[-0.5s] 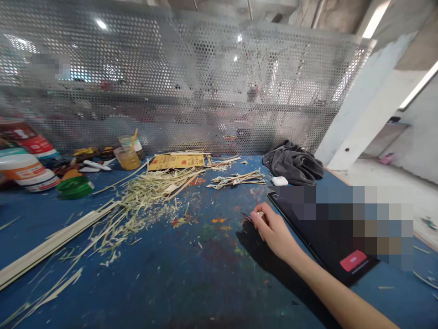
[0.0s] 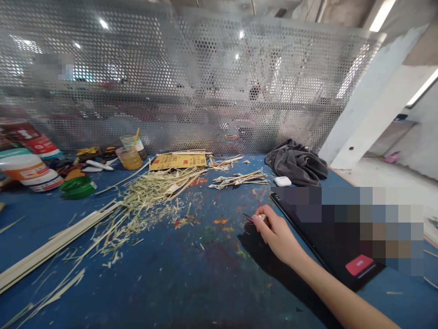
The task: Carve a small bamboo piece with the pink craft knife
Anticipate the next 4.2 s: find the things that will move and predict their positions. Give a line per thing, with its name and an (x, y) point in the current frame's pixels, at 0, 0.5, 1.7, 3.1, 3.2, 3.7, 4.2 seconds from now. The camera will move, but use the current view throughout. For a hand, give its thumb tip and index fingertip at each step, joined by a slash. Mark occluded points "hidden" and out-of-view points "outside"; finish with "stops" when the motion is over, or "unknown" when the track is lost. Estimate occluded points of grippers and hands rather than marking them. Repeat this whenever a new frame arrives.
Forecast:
pink craft knife: (249, 218) (249, 218) (249, 218) (262, 225) (263, 224) (278, 221) (272, 217)
small bamboo piece: (261, 218) (256, 219) (241, 249) (242, 282) (239, 288) (232, 237) (226, 245)
right hand: (252, 217)/(256, 224) (250, 224)/(252, 213) (235, 253)/(242, 251) (264, 228)/(263, 229) (266, 225)/(265, 228) (266, 227)/(261, 203) (262, 211)/(256, 218)

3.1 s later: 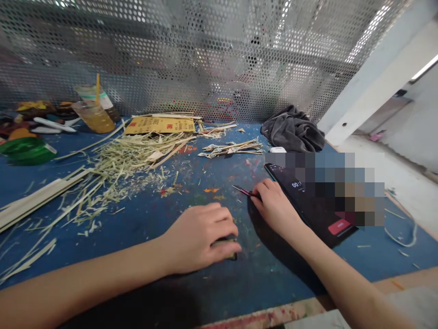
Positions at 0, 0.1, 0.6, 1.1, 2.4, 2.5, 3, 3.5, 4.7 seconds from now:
pink craft knife: (252, 194) (252, 193) (271, 190) (264, 186) (273, 238) (275, 239) (261, 237) (263, 236) (254, 257)
small bamboo piece: (229, 247) (226, 251) (220, 206) (214, 213) (222, 219) (223, 219) (221, 221) (216, 219) (214, 225)
left hand: (239, 249)/(231, 240) (235, 278)/(236, 250) (222, 198)/(224, 199) (217, 203)/(214, 205) (220, 208)/(226, 208) (221, 208)/(226, 207) (225, 205)/(226, 211) (215, 230)/(220, 213) (211, 228)/(212, 222)
right hand: (253, 197)/(252, 198) (256, 194)/(254, 197) (257, 196)/(254, 172) (255, 180)/(247, 187) (235, 227)/(238, 237) (235, 224)/(237, 234) (230, 221)/(229, 229) (230, 222)/(230, 230) (232, 244)/(234, 254)

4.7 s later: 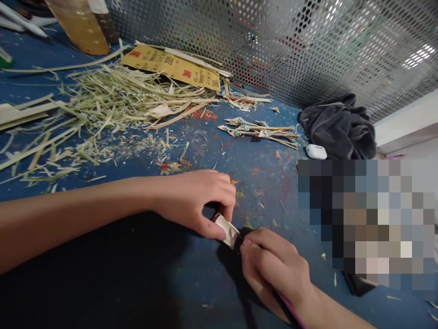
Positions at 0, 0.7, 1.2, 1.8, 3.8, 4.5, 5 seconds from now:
pink craft knife: (283, 300) (279, 294) (283, 294) hidden (281, 311) (284, 321) (287, 328)
small bamboo piece: (227, 231) (225, 234) (225, 238) (227, 241) (225, 245) stops
left hand: (223, 234)/(226, 227) (215, 245)/(219, 229) (215, 243)/(220, 232) (219, 252)/(236, 239) (218, 249)/(233, 245) stops
right hand: (246, 261)/(248, 277) (248, 262)/(241, 281) (250, 265)/(247, 291) (252, 265)/(246, 292) (238, 279)/(242, 311) unknown

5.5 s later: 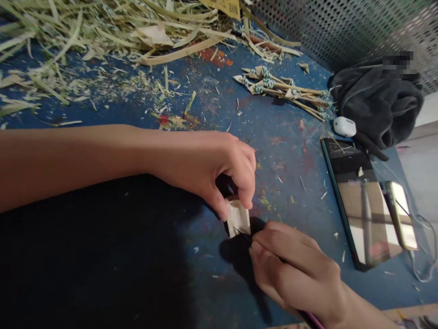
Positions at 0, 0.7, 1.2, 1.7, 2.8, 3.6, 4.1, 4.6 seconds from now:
pink craft knife: (308, 316) (312, 307) hidden hidden outside (401, 206) (403, 209) (401, 220)
small bamboo piece: (237, 218) (238, 218) (238, 218) (239, 218) (253, 191) (260, 187) (316, 229) (326, 227)
gold phone with charging cable: (400, 216) (400, 216) (400, 216) (400, 216) hidden (389, 201) (399, 206) outside
left hand: (231, 221)/(249, 219) (232, 223)/(249, 218) (231, 223)/(248, 219) (229, 220)/(248, 212) (246, 201)/(253, 185) (253, 188)/(260, 182) (310, 238)/(313, 222) (320, 230)/(330, 220)
right hand: (254, 259)/(263, 288) (259, 242)/(262, 281) unknown

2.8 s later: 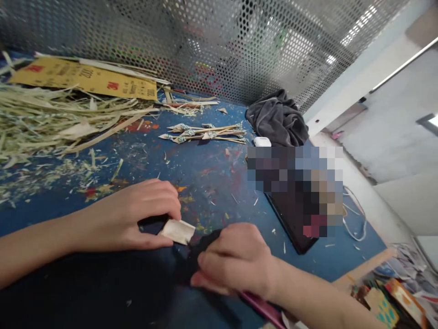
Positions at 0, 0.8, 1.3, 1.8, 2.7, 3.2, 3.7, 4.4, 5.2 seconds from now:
pink craft knife: (257, 304) (327, 189) (330, 191) (322, 203) (294, 248) (296, 241) (296, 238) (295, 230) (290, 225)
small bamboo piece: (178, 232) (192, 223) (249, 241) (251, 237) (233, 228) (233, 229) (233, 229) (233, 230) (233, 239)
gold phone with charging cable: hidden (319, 188) (325, 189) (334, 197) stops
left hand: (173, 243)/(176, 227) (185, 227)/(190, 220) (244, 251)/(245, 235) (246, 241)/(253, 229) (226, 230)/(240, 221) (225, 231)/(241, 222) (226, 232)/(240, 221) (225, 235)/(241, 224) (227, 244)/(237, 232)
right hand: (198, 274)/(201, 269) (311, 188)/(329, 187) (313, 189)/(331, 188) unknown

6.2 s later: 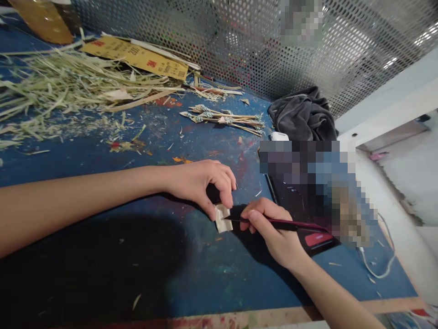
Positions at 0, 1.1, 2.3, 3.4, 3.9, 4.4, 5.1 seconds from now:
pink craft knife: (281, 224) (279, 224) (286, 252) (274, 252) (277, 252) (280, 252) (275, 262)
small bamboo piece: (223, 218) (223, 218) (229, 212) stops
left hand: (216, 222)/(227, 213) (217, 221)/(228, 215) (226, 217)/(221, 212) (227, 213)/(219, 211) stops
right hand: (247, 213)/(246, 229) (251, 211)/(245, 224) (250, 225)/(247, 227) (245, 227)/(245, 241) unknown

